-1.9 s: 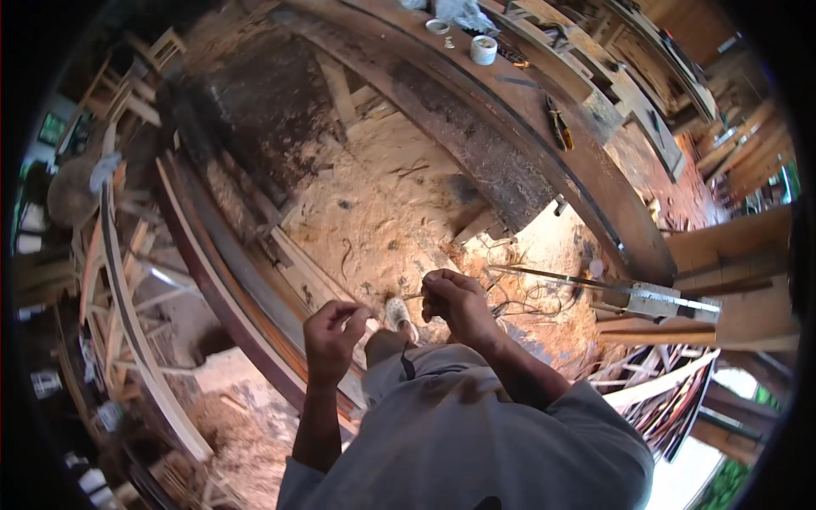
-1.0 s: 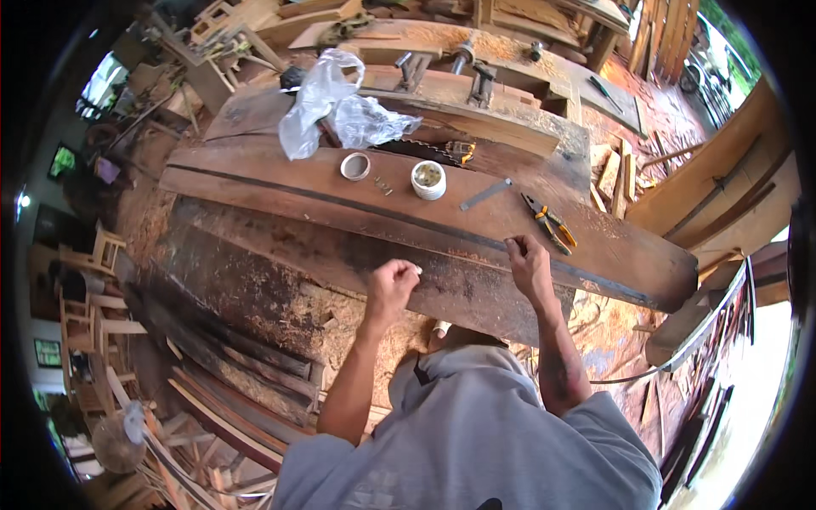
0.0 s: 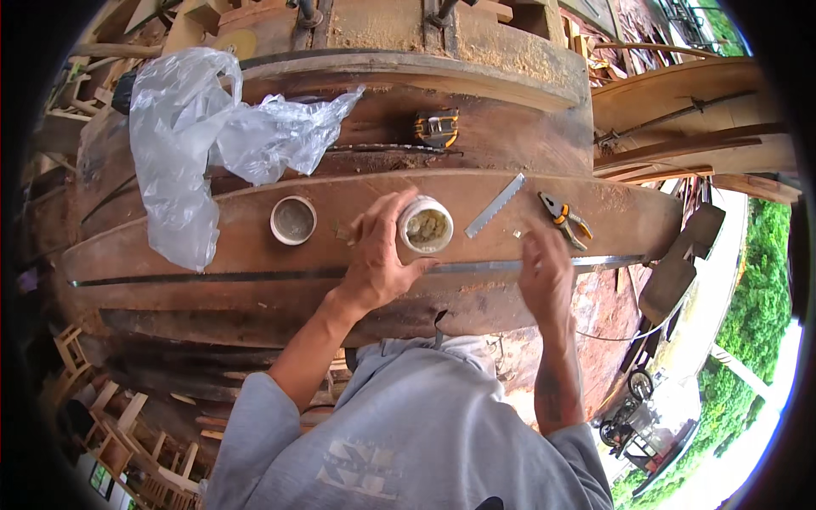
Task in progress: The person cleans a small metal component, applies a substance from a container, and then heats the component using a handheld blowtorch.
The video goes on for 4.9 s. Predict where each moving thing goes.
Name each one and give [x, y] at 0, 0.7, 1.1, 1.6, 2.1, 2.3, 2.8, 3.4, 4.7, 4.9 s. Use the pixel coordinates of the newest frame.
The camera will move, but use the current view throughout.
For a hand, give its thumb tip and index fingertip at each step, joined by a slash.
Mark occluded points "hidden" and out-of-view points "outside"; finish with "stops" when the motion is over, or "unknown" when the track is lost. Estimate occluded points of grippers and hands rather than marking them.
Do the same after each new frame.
small white jar of paste: [425, 226] [445, 241] [470, 260] [473, 262] [473, 265] [474, 264] [479, 275] [483, 275] [488, 279] [485, 284]
left hand: [427, 252]/[406, 191] [436, 263]/[439, 208] [448, 273]/[469, 221] [451, 272]/[474, 222] [450, 272]/[476, 224] [452, 270]/[476, 224] [456, 275]/[484, 236] [464, 275]/[486, 251] [457, 275]/[493, 245] [452, 281]/[491, 254]
right hand: [533, 242]/[525, 219] [457, 273]/[445, 259] [472, 281]/[469, 269] [479, 279]/[478, 273] [472, 279]/[473, 268] [472, 284]/[473, 267] [463, 297]/[469, 267] [462, 300]/[467, 265] [471, 314]/[469, 284] [469, 318]/[468, 283]

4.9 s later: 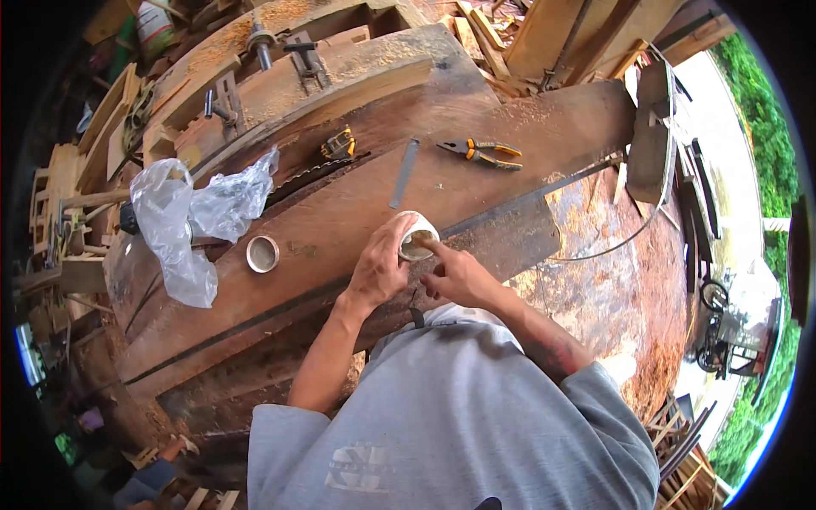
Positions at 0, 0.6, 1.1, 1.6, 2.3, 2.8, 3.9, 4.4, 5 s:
small white jar of paste: [417, 237] [421, 236] [438, 245] [541, 294] [495, 252] [531, 246] stops
band saw blade: [671, 127] [671, 127] [671, 127] [671, 127] [671, 127] [671, 127] [671, 127] [655, 120] [650, 121]
left hand: [402, 253]/[411, 211] [409, 254]/[422, 216] [426, 261]/[441, 224] [520, 300]/[541, 269] [487, 264]/[461, 235] [486, 284]/[465, 277] [660, 145]/[655, 134] [642, 127]/[637, 122] [638, 127]/[631, 125]
right hand: [429, 277]/[418, 249] [422, 282]/[417, 258] [434, 295]/[433, 262] [527, 326]/[517, 300] [656, 245]/[671, 216] [666, 145]/[659, 116] [662, 139]/[655, 118] [667, 129]/[652, 115] [665, 132]/[647, 116]

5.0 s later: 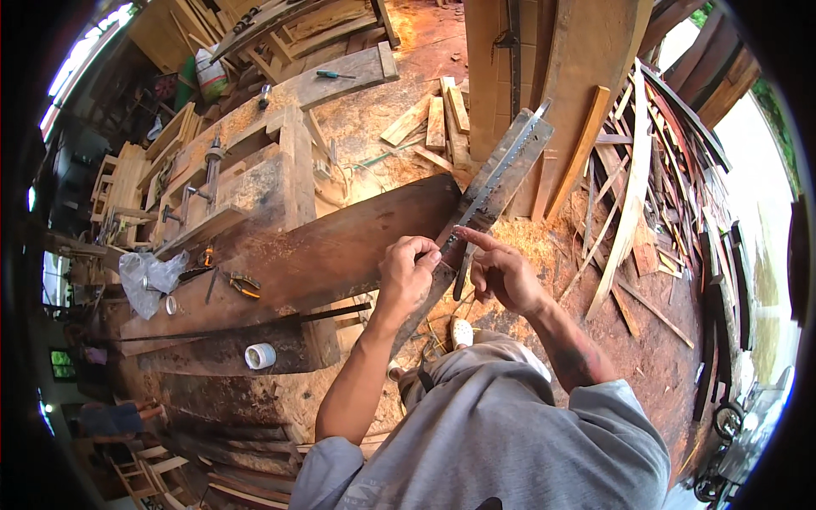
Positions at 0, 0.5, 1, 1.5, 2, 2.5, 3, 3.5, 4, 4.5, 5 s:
left hand: [435, 250]/[431, 247] [436, 247]/[433, 244] [433, 247]/[430, 245] [433, 247]/[424, 237] [434, 246]/[422, 233] [441, 248]/[436, 239] [448, 246]/[446, 243] [411, 252]/[408, 227] [349, 311]/[344, 281] [318, 340]/[310, 315] [325, 349]/[316, 327]
right hand: [481, 254]/[459, 229] [478, 247]/[461, 237] [477, 254]/[462, 242] [475, 250]/[456, 238] [470, 274]/[452, 232] [483, 266]/[460, 231] [493, 256]/[462, 223] [481, 255]/[464, 236] [499, 245]/[481, 230] [488, 258]/[463, 218] [471, 255]/[454, 222]

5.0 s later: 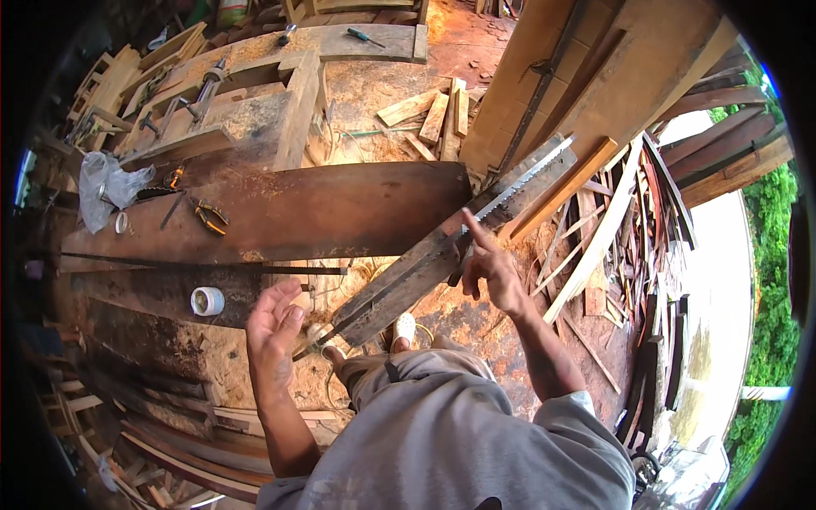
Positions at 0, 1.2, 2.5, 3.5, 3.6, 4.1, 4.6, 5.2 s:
left hand: [300, 308]/[294, 281] [259, 338]/[249, 311] [231, 310]/[224, 285] [173, 248]/[173, 246] [185, 232]/[184, 228] [195, 226]/[196, 224] [199, 220]/[200, 218] [193, 224]/[194, 218]
right hand: [480, 246]/[466, 211] [500, 254]/[467, 223] [504, 238]/[478, 226] [530, 275]/[539, 231] [530, 286]/[546, 243] [523, 330]/[548, 299] [578, 273]/[589, 247] [499, 273]/[516, 237]

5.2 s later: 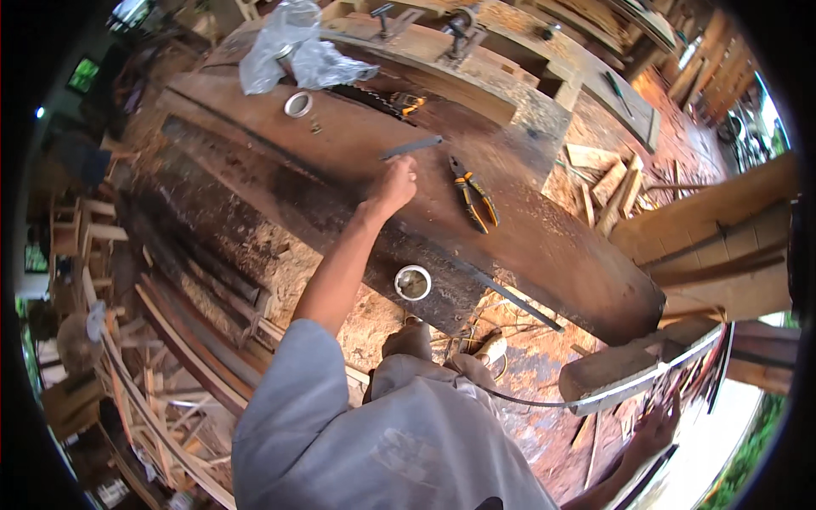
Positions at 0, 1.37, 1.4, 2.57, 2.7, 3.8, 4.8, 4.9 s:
left hand: [408, 170]/[412, 164] [474, 193]/[472, 179] [515, 217]/[512, 198] [652, 372]/[654, 365] [650, 370]/[658, 357] [649, 364]/[653, 346] [646, 364]/[642, 335] [647, 364]/[643, 336]
right hand: [660, 405]/[678, 389] [631, 436]/[647, 428] [633, 429]/[649, 421] [653, 380]/[659, 379] [654, 373]/[656, 379] [653, 369]/[654, 377] [652, 366]/[653, 357] [652, 366]/[653, 356]

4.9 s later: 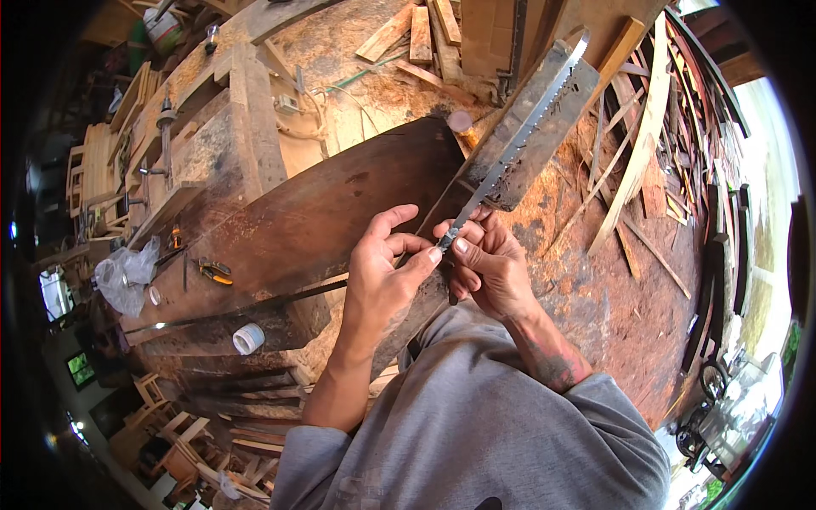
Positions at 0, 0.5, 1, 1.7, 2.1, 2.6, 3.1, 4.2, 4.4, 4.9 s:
band saw blade: [447, 238] [448, 237] [447, 237] [448, 236] [455, 229] [457, 226] stops
left hand: [437, 248]/[415, 208] [437, 247]/[413, 207] [436, 247]/[414, 206] [435, 246]/[414, 204] [438, 244]/[416, 199] [437, 238]/[416, 197] [439, 235]/[416, 193] stops
right hand: [460, 235]/[464, 213] [460, 232]/[463, 212] [461, 235]/[461, 209] [478, 231]/[480, 210] [460, 232]/[456, 235] [462, 244]/[463, 240] [469, 241]/[461, 230] [478, 242]/[466, 223] stops

